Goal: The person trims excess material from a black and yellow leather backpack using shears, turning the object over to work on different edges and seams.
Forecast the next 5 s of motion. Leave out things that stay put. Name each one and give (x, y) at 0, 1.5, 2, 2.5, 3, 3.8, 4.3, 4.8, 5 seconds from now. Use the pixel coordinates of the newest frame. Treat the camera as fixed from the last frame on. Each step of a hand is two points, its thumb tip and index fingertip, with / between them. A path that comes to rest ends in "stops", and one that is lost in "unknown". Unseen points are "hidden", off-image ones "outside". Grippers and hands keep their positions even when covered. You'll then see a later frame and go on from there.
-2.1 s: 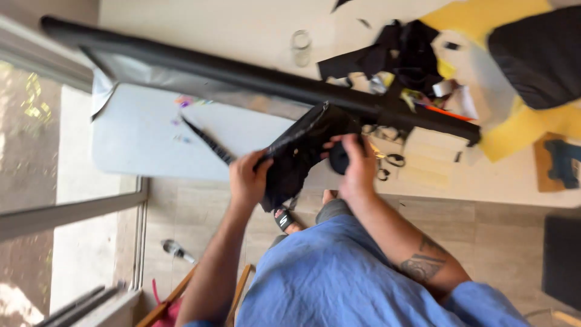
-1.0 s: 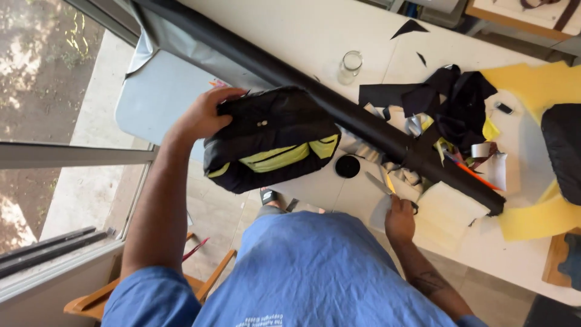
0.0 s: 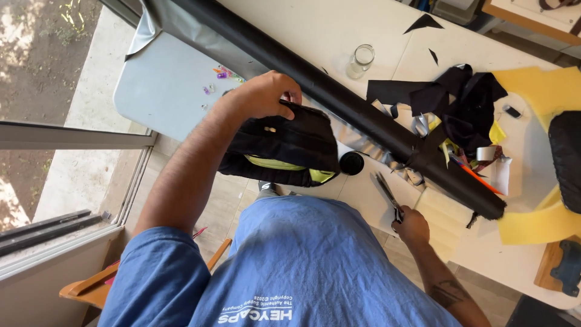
black and yellow backpack: (281, 143) (274, 150) (272, 149) (270, 148) (286, 150) (285, 142) (287, 145) (286, 143) (291, 147)
metal shears with black handles: (393, 202) (343, 159) (327, 160) (328, 158) (344, 157) (343, 147) (338, 141) (350, 145) (346, 145)
left hand: (291, 119)/(297, 103) (305, 148)/(307, 140) (301, 150)/(302, 116) (298, 144)/(301, 114) (287, 129)/(286, 110) (299, 127)/(295, 110) (306, 131)/(303, 112) (269, 125)/(267, 98) (274, 132)/(273, 109)
right hand: (391, 224)/(399, 212) (336, 177)/(347, 154) (327, 171)/(333, 154) (332, 168)/(337, 159) (348, 167)/(352, 159) (361, 153)/(362, 150) (361, 151)/(362, 145) (378, 158)/(374, 153) (376, 155)/(371, 152)

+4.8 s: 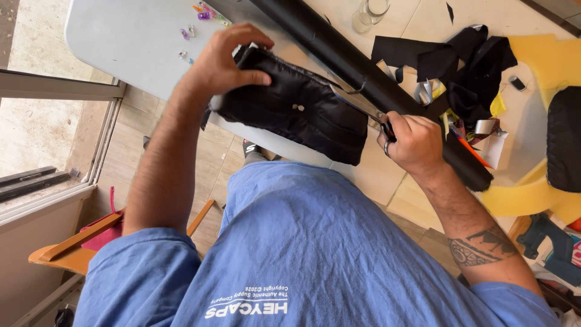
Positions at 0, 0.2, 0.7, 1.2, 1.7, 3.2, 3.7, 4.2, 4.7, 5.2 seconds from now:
black and yellow backpack: (292, 106) (297, 111) (293, 112) (288, 128) (277, 129) (274, 133) (274, 133) (275, 139) (272, 140) (250, 132)
metal shears with black handles: (372, 114) (372, 114) (402, 103) (335, 96) (321, 112) (338, 133) (358, 140) (362, 150) (367, 150) (438, 139)
left hand: (274, 83)/(271, 47) (278, 91)/(277, 62) (276, 95)/(272, 58) (271, 98)/(270, 85) (279, 114)/(271, 95) (270, 119)/(274, 107) (281, 124)/(285, 108) (302, 142)/(301, 120) (303, 148)/(310, 111) (276, 157)/(297, 120)
right hand: (390, 128)/(387, 122) (389, 125)/(386, 122) (398, 117)/(405, 105) (337, 118)/(337, 96) (341, 132)/(344, 117) (359, 152)/(354, 137) (379, 159)/(377, 148) (383, 173)/(380, 158) (391, 172)/(389, 157) (420, 150)/(427, 151)

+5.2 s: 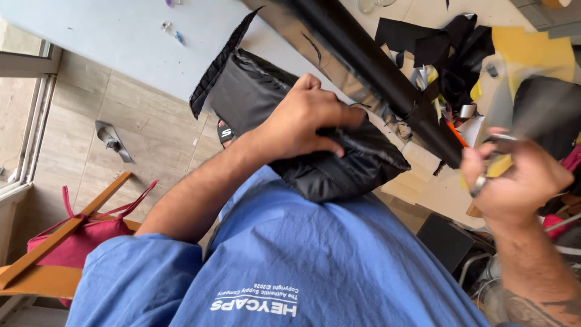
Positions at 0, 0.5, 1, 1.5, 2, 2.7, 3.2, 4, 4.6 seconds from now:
black and yellow backpack: (309, 132) (319, 86) (314, 123) (322, 125) (322, 141) (319, 147) (314, 147) (310, 148) (352, 144)
metal shears with black handles: (501, 138) (527, 184) (425, 151) (443, 165) (416, 171) (401, 160) (398, 160) (448, 155) (377, 174)
left hand: (346, 160)/(363, 119) (365, 168)/(338, 185) (371, 159)/(350, 154) (375, 171)/(369, 169) (358, 154)/(354, 154) (346, 152)/(344, 133) (344, 157)/(344, 130) (341, 160)/(341, 90) (343, 112)/(338, 113)
right hand: (480, 148)/(487, 149) (475, 189)/(498, 167) (376, 174)/(397, 148) (374, 180)/(397, 158) (436, 175)/(431, 169) (428, 170)/(425, 161) (431, 170)/(431, 169) (453, 156)/(458, 151) (363, 193)/(376, 186)

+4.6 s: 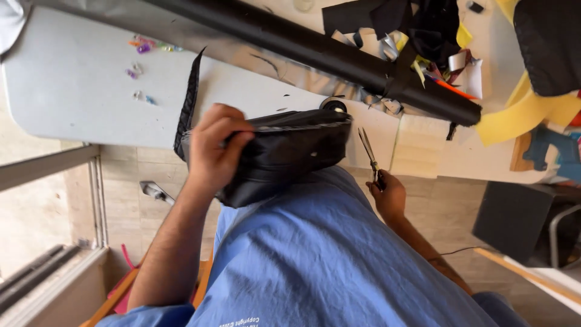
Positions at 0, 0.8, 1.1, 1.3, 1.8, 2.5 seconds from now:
black and yellow backpack: (277, 154) (262, 142) (255, 142) (244, 138) (233, 141) (131, 182)
metal shears with black handles: (372, 161) (365, 122) (304, 115) (347, 124) (381, 144) (379, 142)
left hand: (253, 130)/(253, 130) (203, 134)/(205, 135) (194, 144)/(197, 146) (170, 150)/(174, 152) (178, 172)/(135, 161) (97, 248)/(75, 224)
right hand: (366, 183)/(380, 172) (350, 155)/(361, 128) (304, 144)/(301, 117) (338, 146)/(345, 123) (391, 166)/(389, 153) (312, 122)/(330, 99)

